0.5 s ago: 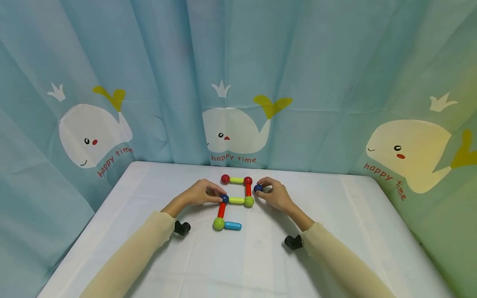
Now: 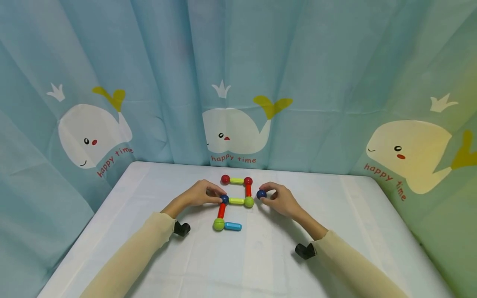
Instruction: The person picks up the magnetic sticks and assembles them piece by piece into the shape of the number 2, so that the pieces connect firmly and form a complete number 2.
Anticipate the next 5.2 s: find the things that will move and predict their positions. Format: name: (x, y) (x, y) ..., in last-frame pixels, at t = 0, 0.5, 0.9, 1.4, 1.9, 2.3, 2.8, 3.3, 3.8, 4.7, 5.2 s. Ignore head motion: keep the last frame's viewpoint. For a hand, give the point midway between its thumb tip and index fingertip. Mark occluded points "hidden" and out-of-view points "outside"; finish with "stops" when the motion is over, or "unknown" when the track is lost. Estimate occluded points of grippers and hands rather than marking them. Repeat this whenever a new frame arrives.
dark blue magnetic ball: (262, 195) (266, 207) (261, 216) (252, 226) (251, 227) (252, 227) (251, 227) (251, 227) (251, 226) (249, 227) (247, 228)
left hand: (233, 198) (234, 199) (233, 198) (233, 198) (233, 196) (236, 203) (244, 222) (246, 230) stops
right hand: (270, 195) (274, 209) (270, 217) (260, 227) (260, 228) (260, 227) (260, 227) (260, 227) (259, 227) stops

